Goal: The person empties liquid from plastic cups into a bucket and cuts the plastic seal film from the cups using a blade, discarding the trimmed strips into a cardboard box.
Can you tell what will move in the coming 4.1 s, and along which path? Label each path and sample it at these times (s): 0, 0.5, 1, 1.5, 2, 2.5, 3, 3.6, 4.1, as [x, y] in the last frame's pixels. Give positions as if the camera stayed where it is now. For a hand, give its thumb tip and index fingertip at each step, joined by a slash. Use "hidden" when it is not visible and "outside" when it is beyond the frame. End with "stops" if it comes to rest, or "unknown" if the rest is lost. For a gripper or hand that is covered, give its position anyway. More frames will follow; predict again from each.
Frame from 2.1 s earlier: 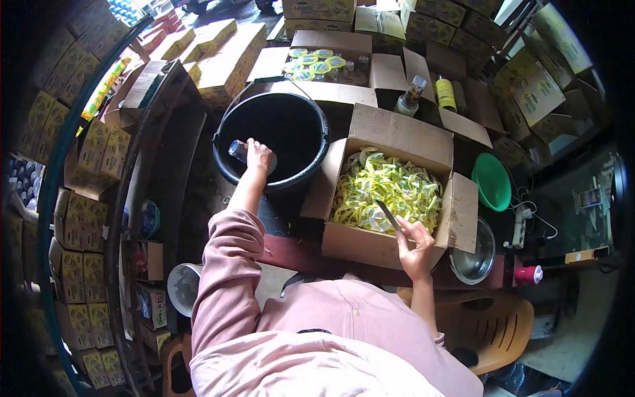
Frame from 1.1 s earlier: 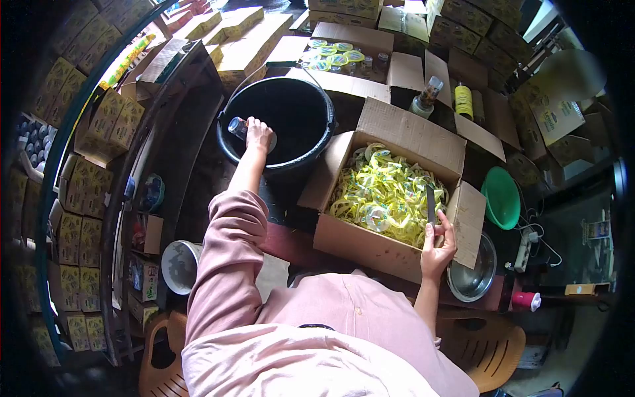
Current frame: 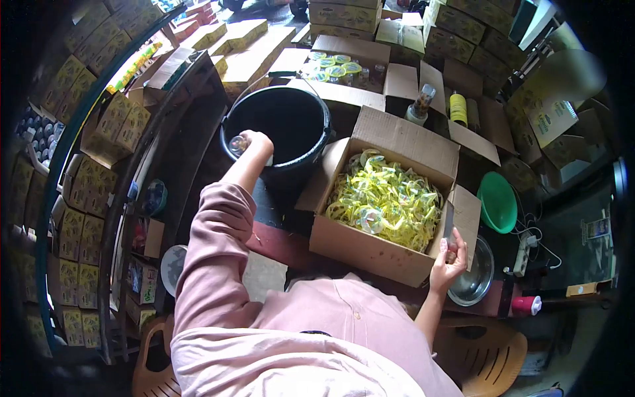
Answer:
clear plastic cup with yellow rim: [245, 148] [252, 142] [251, 148] [283, 122] [359, 165] [400, 191] [395, 207] [397, 217] [402, 210]
flat metal blade: [449, 220] [463, 228] [470, 232] [471, 236] [446, 213] [425, 199] [414, 204] [418, 206] [422, 204]
left hand: [257, 161]/[256, 151] [267, 164]/[258, 147] [270, 168]/[259, 155] [298, 125]/[284, 112] [369, 184]/[367, 150] [396, 215]/[401, 172] [393, 231]/[395, 184] [393, 245]/[407, 209] [395, 233]/[402, 181]
right hand: [446, 241]/[454, 230] [457, 247]/[467, 237] [459, 251]/[470, 242] [461, 252]/[465, 244] [434, 230]/[441, 222] [448, 216]/[447, 204] [437, 219]/[433, 209] [430, 219]/[431, 211] [440, 222]/[439, 212]

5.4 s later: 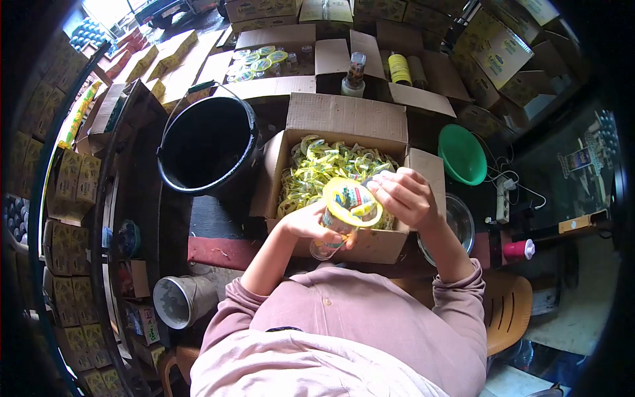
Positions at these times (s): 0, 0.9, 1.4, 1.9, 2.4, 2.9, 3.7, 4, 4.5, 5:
clear plastic cup with yellow rim: [342, 215] [340, 226] [335, 221] [326, 207] [331, 206] [339, 217] [338, 211] [338, 203] [341, 209] [344, 223]
flat metal blade: [368, 186] [360, 198] [355, 186] [366, 177] [344, 191] [356, 200] [414, 179] [391, 201] [365, 195] [369, 203]
left hand: [340, 244]/[361, 227] [341, 256]/[353, 237] [315, 228]/[361, 226] [335, 223]/[344, 201] [339, 231]/[349, 203] [343, 248]/[361, 212] [342, 241]/[358, 214] [336, 238]/[356, 199] [342, 239]/[358, 205] [344, 252]/[360, 236]
right hand: [380, 198]/[376, 189] [374, 205]/[370, 198] [368, 198]/[365, 192] [375, 192]/[372, 187] [377, 198]/[373, 193] [381, 202]/[378, 195] [408, 178]/[405, 172] [415, 199]/[414, 197] [393, 204]/[389, 197] [384, 209]/[380, 202]

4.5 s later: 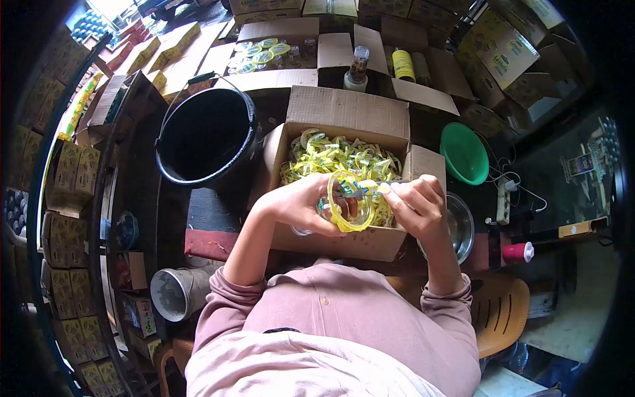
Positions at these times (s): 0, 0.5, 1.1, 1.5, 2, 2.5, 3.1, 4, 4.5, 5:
clear plastic cup with yellow rim: [339, 205] [342, 220] [340, 222] [339, 220] [313, 220] [306, 220] [290, 215] [295, 221] [279, 213] [285, 208]
flat metal blade: [364, 192] [368, 200] [365, 196] [363, 194] [351, 190] [343, 192] [325, 195] [320, 187] hidden hidden
left hand: [339, 236]/[357, 202] [342, 250]/[358, 234] [324, 234]/[365, 233] [317, 223]/[362, 231] [294, 210]/[343, 239] [295, 210]/[337, 192] [287, 237]/[320, 221] [262, 217]/[319, 229] [256, 209]/[314, 231] [287, 206]/[319, 219]
right hand: [393, 201]/[389, 194] [383, 207]/[380, 199] [372, 204]/[375, 199] [371, 199]/[373, 196] [356, 203]/[358, 199] [359, 214]/[353, 203] [340, 206]/[331, 196] [349, 178]/[341, 178] [384, 188]/[373, 164] [340, 204]/[325, 199]

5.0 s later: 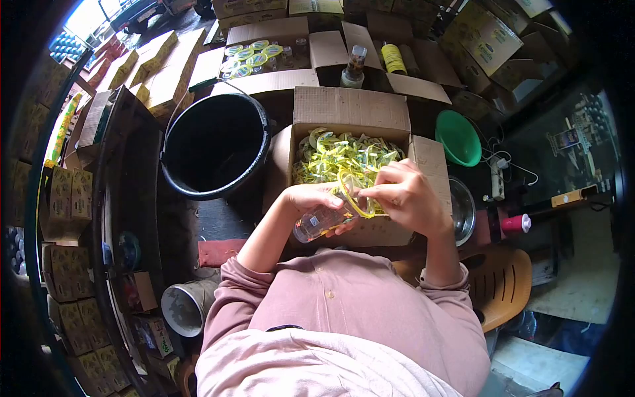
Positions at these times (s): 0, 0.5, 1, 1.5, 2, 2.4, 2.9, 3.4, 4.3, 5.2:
clear plastic cup with yellow rim: [332, 207] [324, 212] [328, 211] [344, 165] [332, 151] [322, 151] [325, 155] [329, 158] [328, 158] [334, 160]
flat metal blade: hidden hidden [386, 198] [408, 154] [388, 148] [377, 143] [363, 143] [365, 141] [370, 147] [371, 147]
left hand: [339, 205]/[361, 213] [331, 206]/[351, 211] [339, 210]/[355, 211] [346, 177]/[344, 147] [352, 171]/[328, 130] [349, 167]/[307, 130] [354, 183]/[307, 135] [355, 187]/[310, 136] [349, 186]/[310, 134] [355, 187]/[319, 133]
right hand: [379, 198]/[367, 195] [397, 184]/[392, 177] [375, 195]/[369, 190] [407, 174]/[407, 167] [388, 167]/[393, 161] [368, 165]/[376, 151] [360, 170]/[366, 156] [363, 169]/[369, 153] [365, 168]/[370, 158] [366, 170]/[371, 158]

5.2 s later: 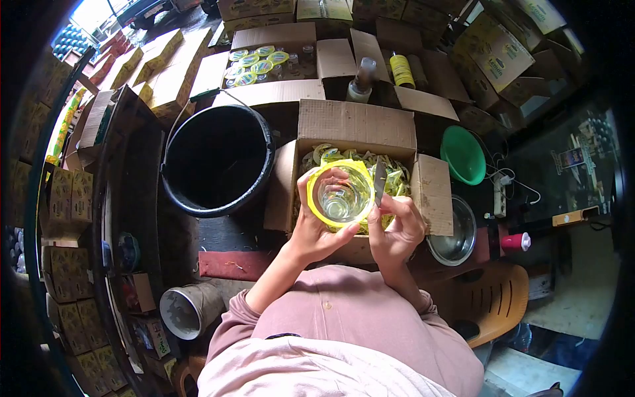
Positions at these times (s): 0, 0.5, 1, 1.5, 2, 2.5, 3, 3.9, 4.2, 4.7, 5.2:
clear plastic cup with yellow rim: [340, 197] [345, 202] [350, 208] [342, 198] [349, 203] [351, 210] [350, 212] [343, 196] [345, 192] [346, 191] [348, 197]
left hand: [360, 225]/[326, 167] [359, 233]/[335, 172] [361, 243]/[342, 176] [356, 230]/[329, 168] [362, 237]/[338, 171] [359, 246]/[344, 173] [351, 247]/[344, 172] [362, 225]/[344, 174] [361, 219]/[346, 169] [360, 219]/[340, 167] [365, 222]/[341, 177]

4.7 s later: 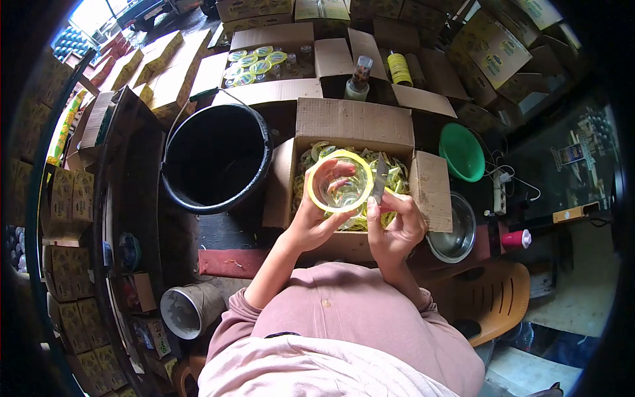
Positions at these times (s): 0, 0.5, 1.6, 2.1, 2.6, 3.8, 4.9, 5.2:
clear plastic cup with yellow rim: [340, 184] [342, 190] [343, 186] [345, 188] [345, 185] [345, 198] [346, 201] [348, 206]
left hand: [355, 212]/[334, 160] [361, 215]/[335, 170] [357, 213]/[339, 166] [362, 213]/[340, 171] [356, 213]/[341, 164] [360, 227]/[351, 172] [351, 229]/[350, 179] [354, 232]/[358, 188]

